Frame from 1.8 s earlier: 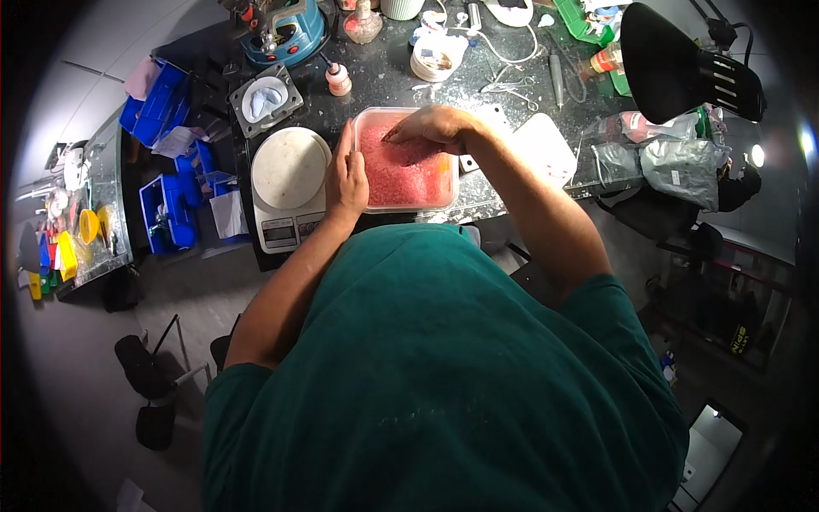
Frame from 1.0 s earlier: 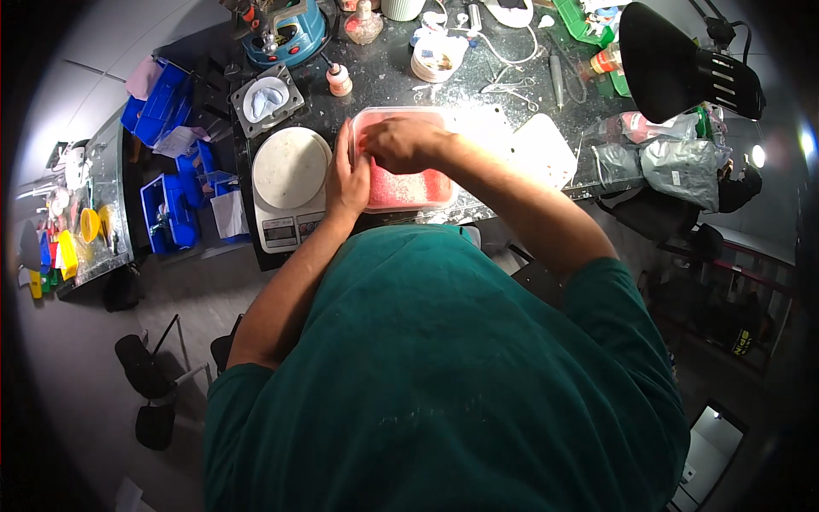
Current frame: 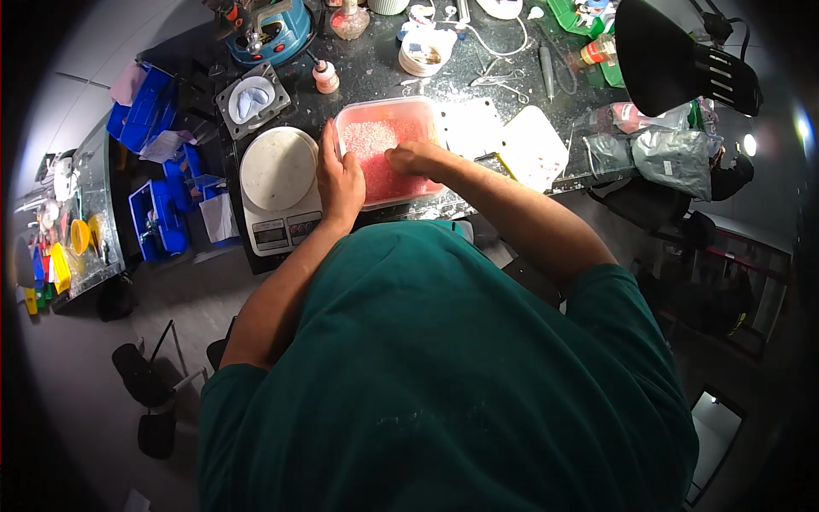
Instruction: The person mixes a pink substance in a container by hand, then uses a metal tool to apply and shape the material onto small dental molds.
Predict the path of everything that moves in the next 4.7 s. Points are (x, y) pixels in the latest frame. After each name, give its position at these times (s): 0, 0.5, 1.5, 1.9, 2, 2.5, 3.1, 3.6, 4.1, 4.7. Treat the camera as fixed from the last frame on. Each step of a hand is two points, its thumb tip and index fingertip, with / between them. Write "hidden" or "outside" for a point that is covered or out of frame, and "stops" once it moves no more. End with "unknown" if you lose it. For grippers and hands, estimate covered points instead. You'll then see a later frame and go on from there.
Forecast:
left hand: (348, 152)/(331, 121) (349, 152)/(332, 122) (342, 142)/(339, 123) (342, 142)/(338, 123) (342, 142)/(339, 123) (344, 142)/(336, 127) (350, 138)/(342, 124) stops
right hand: (389, 154)/(400, 167) (369, 152)/(364, 168) (385, 141)/(375, 144) (401, 135)/(387, 130) (403, 134)/(390, 129) (396, 119)/(391, 124) (361, 143)/(363, 152) (390, 143)/(377, 143) (406, 134)/(394, 127) (395, 164)/(387, 147)

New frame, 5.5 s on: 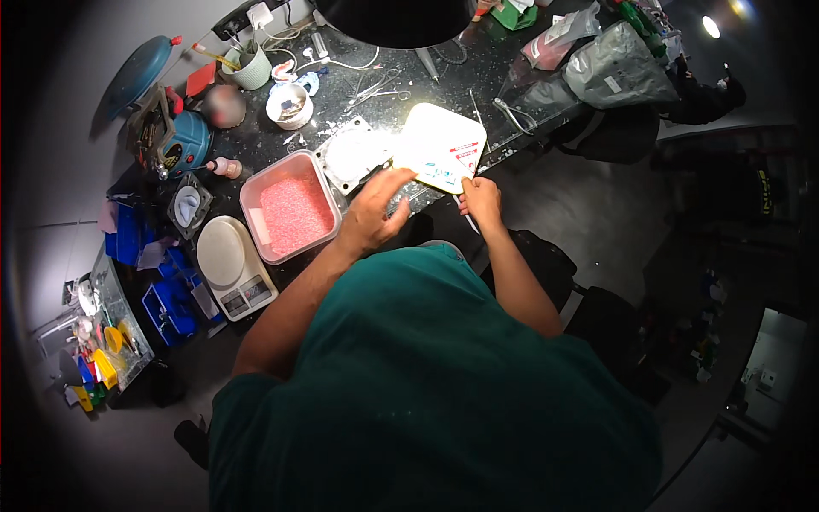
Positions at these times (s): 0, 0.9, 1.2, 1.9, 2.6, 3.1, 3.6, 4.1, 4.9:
clear plastic container of pink granules: (289, 206) (297, 206) (293, 205) (294, 208) (298, 208) (245, 209) (269, 234) (267, 198) (296, 224)
yellow plastic lid: (439, 148) (296, 200) (293, 199) (293, 205) (297, 205) (270, 260) (300, 293) (288, 236) (295, 218)
left hand: (400, 198)/(407, 171) (264, 223)/(246, 206) (267, 226)/(250, 206) (265, 222)/(249, 206) (250, 180)/(257, 193) (238, 236)/(175, 208) (241, 227)/(212, 184) (276, 257)/(271, 239) (283, 235)/(283, 223)
right hand: (464, 178)/(464, 193) (339, 210)/(360, 211) (328, 185)/(352, 187) (327, 186)/(344, 183) (317, 159)/(334, 176) (273, 211)/(290, 153) (292, 215)/(289, 154) (299, 234)/(301, 175) (324, 220)/(329, 197)

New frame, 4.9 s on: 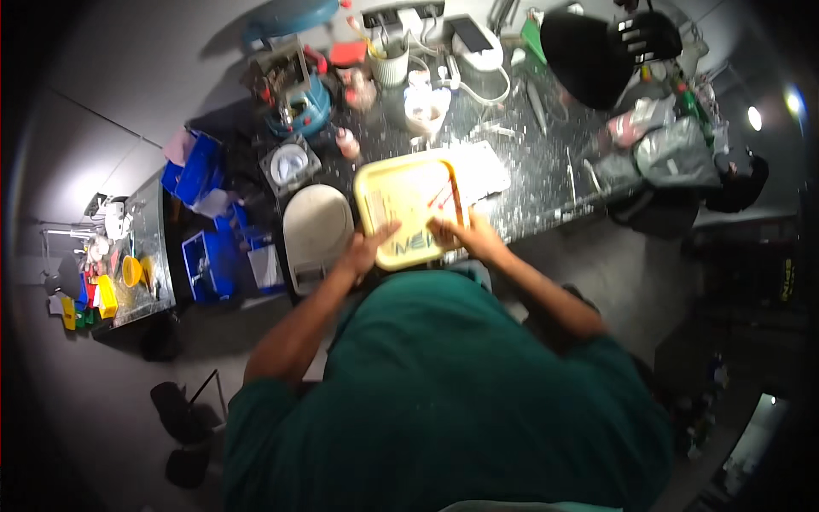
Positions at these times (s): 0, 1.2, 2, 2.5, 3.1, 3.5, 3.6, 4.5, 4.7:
clear plastic container of pink granules: (412, 214) (420, 215) (426, 198) stops
yellow plastic lid: (411, 209) (420, 215) (526, 162) (534, 159) stops
silver metal tube: (453, 69) (453, 69) (453, 69) (453, 69) (453, 62) (432, 56) (435, 55) (461, 143) (463, 148)
small silver metal cap: (443, 72) (443, 72) (443, 72) (443, 72) (443, 72) (430, 103) (427, 111) (398, 193) (397, 198)
left hand: (403, 217)/(397, 210) (340, 176)/(387, 176) (352, 184)/(357, 180) (370, 342)/(374, 343) (382, 350)/(390, 350) (361, 313)/(355, 314) (374, 311)/(365, 312) (401, 168)/(416, 159) (398, 173)/(415, 165)
right hand: (438, 219)/(440, 202) (417, 187)/(414, 162) (566, 155)/(562, 140) (532, 119)/(535, 108) (446, 77)/(445, 71) (423, 73)/(425, 62) (427, 72)/(429, 62) (437, 185)/(432, 150) (436, 187)/(435, 156)

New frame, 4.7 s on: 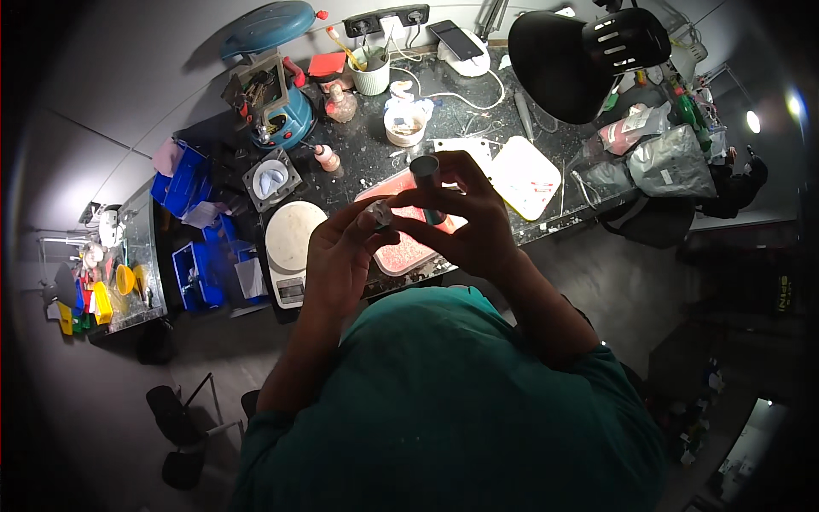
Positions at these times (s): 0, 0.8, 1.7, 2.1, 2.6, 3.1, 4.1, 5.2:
silver metal tube: (427, 187) (403, 182) (464, 173) (538, 140) (468, 166) (466, 186) (451, 193) hidden
small silver metal cap: (379, 214) (354, 228) (392, 236) (404, 248) (393, 250) (422, 249) (386, 228) (409, 270)
left hand: (361, 212)/(381, 200) (330, 200)/(365, 232) (415, 226)/(409, 221) (438, 226)/(448, 231) (427, 214)/(436, 218) (439, 215)/(436, 215) (428, 202)/(427, 197) (433, 239)/(443, 243)
right hand: (400, 227)/(398, 195) (384, 221)/(379, 206) (429, 212)/(437, 199) (503, 161)/(502, 158) (447, 213)/(447, 200) (451, 226)/(449, 214) (438, 221)/(429, 218) (497, 136)/(500, 126)

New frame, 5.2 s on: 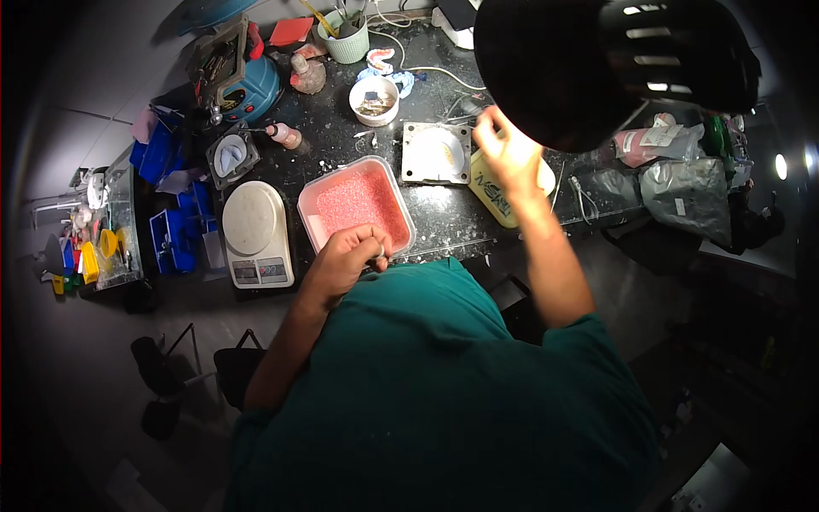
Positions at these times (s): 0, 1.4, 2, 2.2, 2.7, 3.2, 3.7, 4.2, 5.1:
silver metal tube: hidden (279, 272) (285, 289) (295, 289) (275, 284) (302, 261) (302, 247) (327, 237) (326, 231)
small silver metal cap: (379, 251) (286, 256) (302, 276) (312, 280) (335, 303) (367, 209) (353, 223) (351, 217) (371, 217)
left hand: (378, 246)/(388, 252) (290, 262)/(296, 245) (305, 294)/(302, 230) (309, 293)/(319, 241) (301, 286)/(307, 290) (306, 271)/(308, 258) (316, 255)/(307, 230) (333, 247)/(329, 219) (335, 238)/(328, 214)
right hand: (482, 128)/(488, 117) (443, 291)/(411, 267) (312, 285)/(309, 274) (315, 286)/(317, 271) (351, 306)/(338, 289) (367, 209)/(375, 209) (358, 222)/(356, 224) (366, 209)/(360, 214) (367, 217)/(370, 213)

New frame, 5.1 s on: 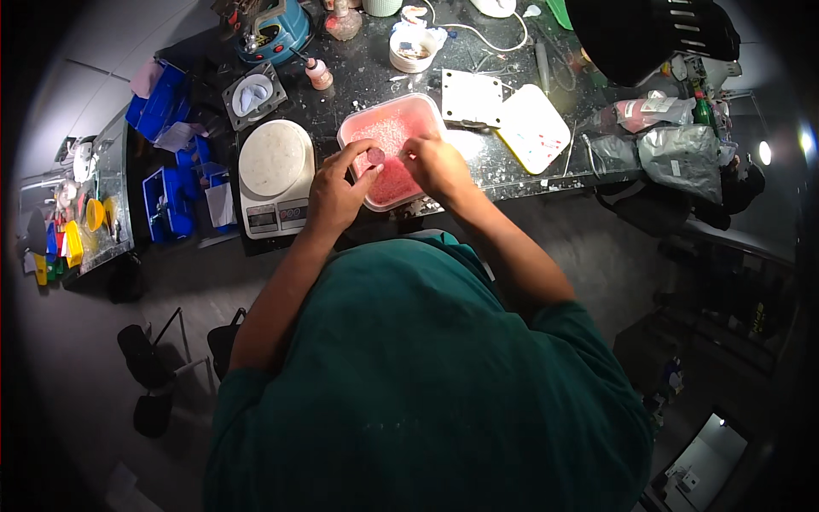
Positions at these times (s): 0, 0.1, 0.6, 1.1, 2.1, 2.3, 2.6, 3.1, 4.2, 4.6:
silver metal tube: (370, 161) (365, 159) (359, 158) (367, 157) (354, 158) (359, 155) (373, 149) (363, 159) stops
small silver metal cap: (408, 155) (393, 165) (390, 164) (378, 138) (380, 170) (390, 151) (390, 133) (404, 142) (385, 140) (383, 149)
left hand: (379, 169)/(373, 144) (373, 168)/(368, 141) (366, 166)/(359, 142) (380, 166)/(370, 144) (360, 166)/(358, 140) (365, 164)/(358, 141) (381, 160)/(374, 136) (374, 166)/(369, 144) (376, 159)/(370, 138) (381, 160)/(369, 138)
right hand: (405, 154)/(407, 151) (395, 169)/(399, 168) (404, 150)/(394, 158) (388, 151)/(390, 139) (389, 167)/(387, 167) (401, 146)/(399, 150) (394, 136)/(399, 132) (401, 146)/(402, 140) (398, 137)/(398, 147) (382, 158)/(385, 145)

